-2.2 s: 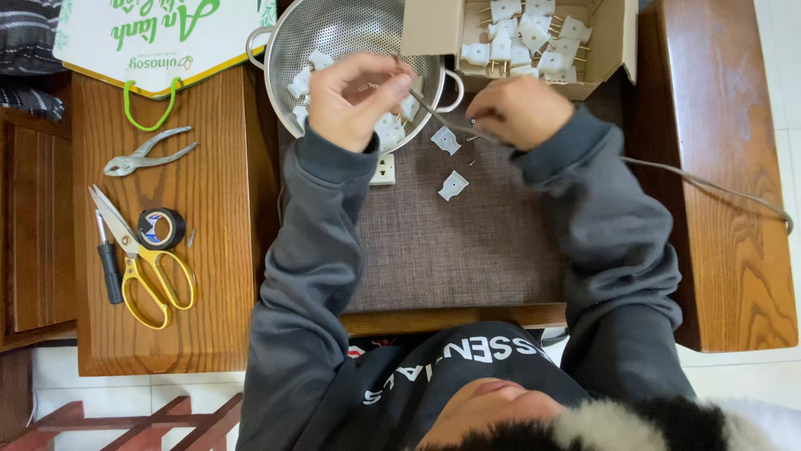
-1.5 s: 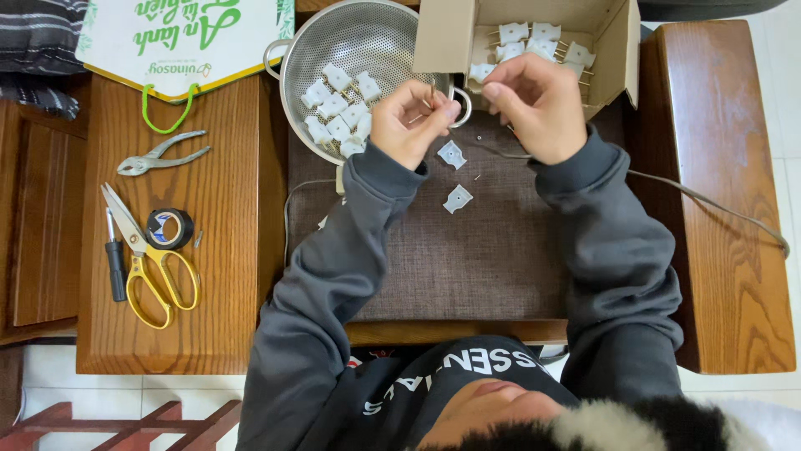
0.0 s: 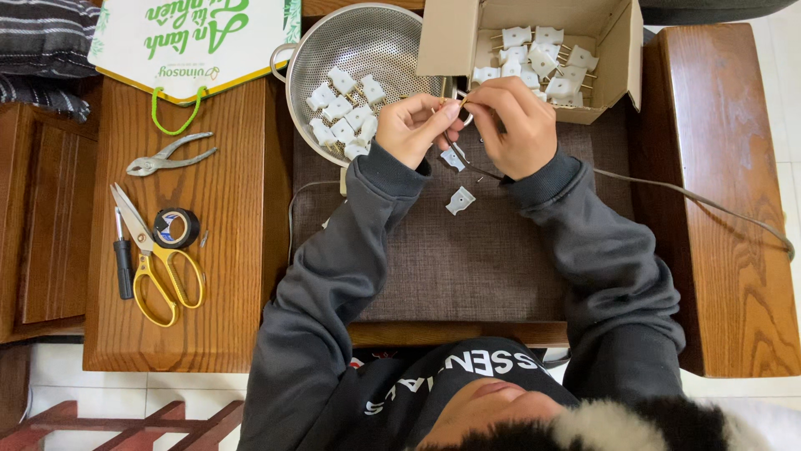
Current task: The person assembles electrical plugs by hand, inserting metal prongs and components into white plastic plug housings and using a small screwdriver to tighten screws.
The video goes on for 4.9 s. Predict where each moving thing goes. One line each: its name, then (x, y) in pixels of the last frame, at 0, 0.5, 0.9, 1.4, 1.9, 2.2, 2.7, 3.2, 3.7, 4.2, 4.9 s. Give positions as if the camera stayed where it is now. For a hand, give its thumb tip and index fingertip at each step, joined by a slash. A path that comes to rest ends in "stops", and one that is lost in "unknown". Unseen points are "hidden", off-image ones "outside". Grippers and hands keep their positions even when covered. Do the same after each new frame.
orange screwdriver: hidden hidden hidden hidden (514, 128) (505, 67) (518, 73) (513, 89) stops
left hand: (455, 108)/(459, 110) (455, 106)/(454, 102) (453, 105)/(453, 106) (440, 94)/(443, 99) (451, 104)/(452, 91) (437, 94)/(439, 86) (434, 93)/(435, 83) (438, 94)/(441, 87) stops
right hand: (473, 96)/(473, 97) (466, 104)/(468, 112) (466, 106)/(464, 114) (500, 118)/(532, 120) (526, 126)/(535, 127) (516, 74)/(508, 63) (522, 73)/(511, 63) (502, 87)/(504, 81) (520, 79)/(521, 91) (519, 82)/(519, 91) (538, 77)/(541, 53)

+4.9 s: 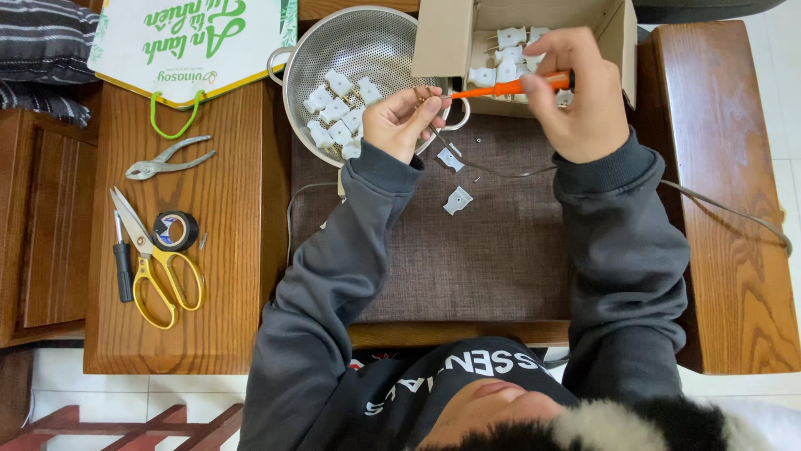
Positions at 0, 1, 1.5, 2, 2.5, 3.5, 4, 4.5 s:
grey power cord with brass prongs: (486, 169) (487, 172) (488, 174) (488, 180) (488, 179) (487, 178) (487, 178) (487, 188)
orange screwdriver: (513, 88) (516, 87) (529, 83) (531, 78) (523, 86) (527, 85) (554, 70) (498, 107)
left hand: (438, 99)/(441, 91) (435, 99)/(438, 91) (435, 101)/(438, 85) (427, 94)/(438, 84) (428, 93)/(439, 85) (440, 101)/(446, 88) (438, 100)/(446, 86) (460, 119)/(471, 112)
right hand: (532, 76)/(535, 52) (526, 82)/(540, 64) (553, 63)/(558, 67) (554, 56)/(560, 62) (540, 63)/(542, 66) (541, 67)/(568, 39) (577, 42)/(589, 40) (475, 103)/(467, 99)

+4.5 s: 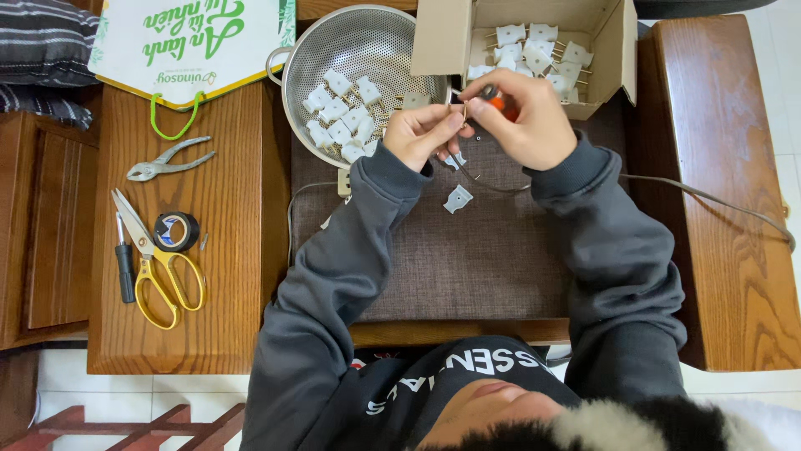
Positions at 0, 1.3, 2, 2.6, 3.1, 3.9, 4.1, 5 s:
orange screwdriver: (496, 104) (530, 83) (510, 90) (504, 92) (503, 94) stops
left hand: (458, 116)/(469, 109) (462, 123)/(450, 75) (467, 122)/(463, 113) (467, 123)/(463, 113) (465, 119)/(458, 110) stops
right hand: (473, 100)/(465, 96) (499, 74)/(498, 78) (479, 86)/(479, 93) (475, 89)/(475, 98) (474, 90)/(477, 96) (470, 93)/(471, 98) stops

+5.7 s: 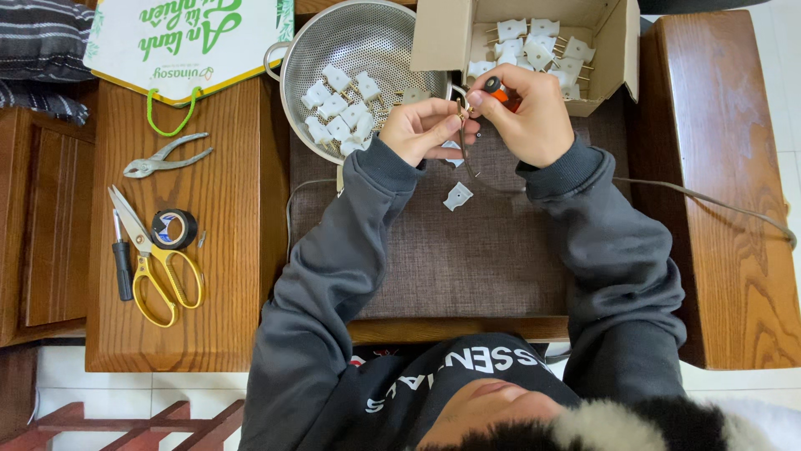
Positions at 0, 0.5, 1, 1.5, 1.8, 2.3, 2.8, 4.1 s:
orange screwdriver: (498, 93) (527, 87) (520, 78) (517, 74) (516, 79) (509, 81) stops
left hand: (460, 119)/(469, 113) (442, 101)/(450, 91) (434, 96)/(444, 85) (434, 95)/(445, 85) (433, 94)/(440, 85) (433, 94)/(440, 84) (436, 96)/(444, 89) (434, 95)/(439, 84)
right hand: (471, 91)/(473, 97) (544, 47)/(521, 51) (540, 53)/(545, 69) (531, 47)/(541, 65) (523, 48)/(546, 78) (514, 76)/(530, 70) (514, 63)/(530, 74) (521, 55)/(539, 76)

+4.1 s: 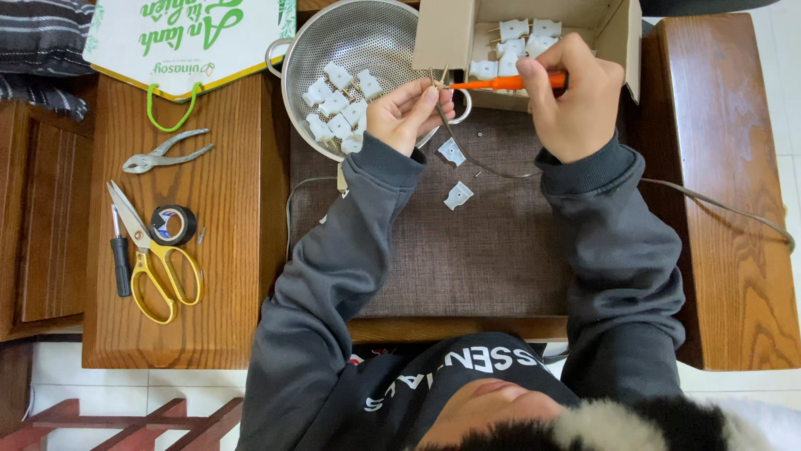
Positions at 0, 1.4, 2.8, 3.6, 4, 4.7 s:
grey power cord with brass prongs: (484, 168) (490, 165) (456, 132) (459, 115) stops
orange screwdriver: (511, 83) (512, 99) (551, 121) stops
left hand: (437, 94)/(442, 84) (432, 90)/(428, 70) (434, 88)/(434, 75) (443, 95)/(454, 83) (445, 98)/(443, 80) (447, 99)/(442, 82)
right hand: (525, 56)/(542, 76) (526, 96)/(520, 90) (448, 144)/(472, 141) (454, 115)/(463, 123) (454, 111)/(460, 122) (456, 111)/(455, 115)

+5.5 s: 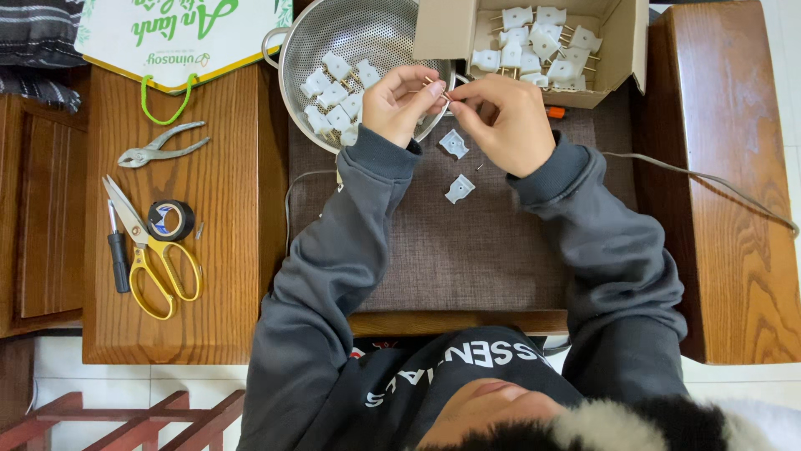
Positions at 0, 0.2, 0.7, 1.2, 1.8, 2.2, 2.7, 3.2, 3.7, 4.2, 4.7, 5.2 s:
grey power cord with brass prongs: (453, 101) (456, 99) (474, 85) (526, 127) (527, 123) (525, 122) (524, 123) (498, 74) (499, 61) (505, 56) (470, 79) (462, 85)
white plug housing half: (459, 188) (459, 188) (459, 188) (464, 179) (446, 84) (448, 81) (437, 78) (436, 69) (431, 63) (432, 62) (449, 81) (448, 80)
left hand: (443, 87)/(439, 78) (443, 89)/(439, 80) (449, 92)/(445, 69) (453, 182)/(464, 162) (447, 91)/(443, 68) (448, 92)/(444, 64) (436, 82)/(429, 64) (435, 79)/(427, 53) (429, 75)/(422, 47) (425, 75)/(420, 47) (445, 85)/(441, 67) (442, 83)/(436, 72)
right hand: (452, 103)/(449, 102) (456, 96)/(456, 104) (478, 79)/(476, 85) (501, 57)/(502, 60) (511, 47)/(512, 49) (507, 50)/(509, 53) (505, 54)/(505, 58) (486, 80)/(482, 58) (489, 63)/(497, 43) (509, 53)/(512, 61) (472, 80)/(471, 84) (465, 88)/(465, 92)

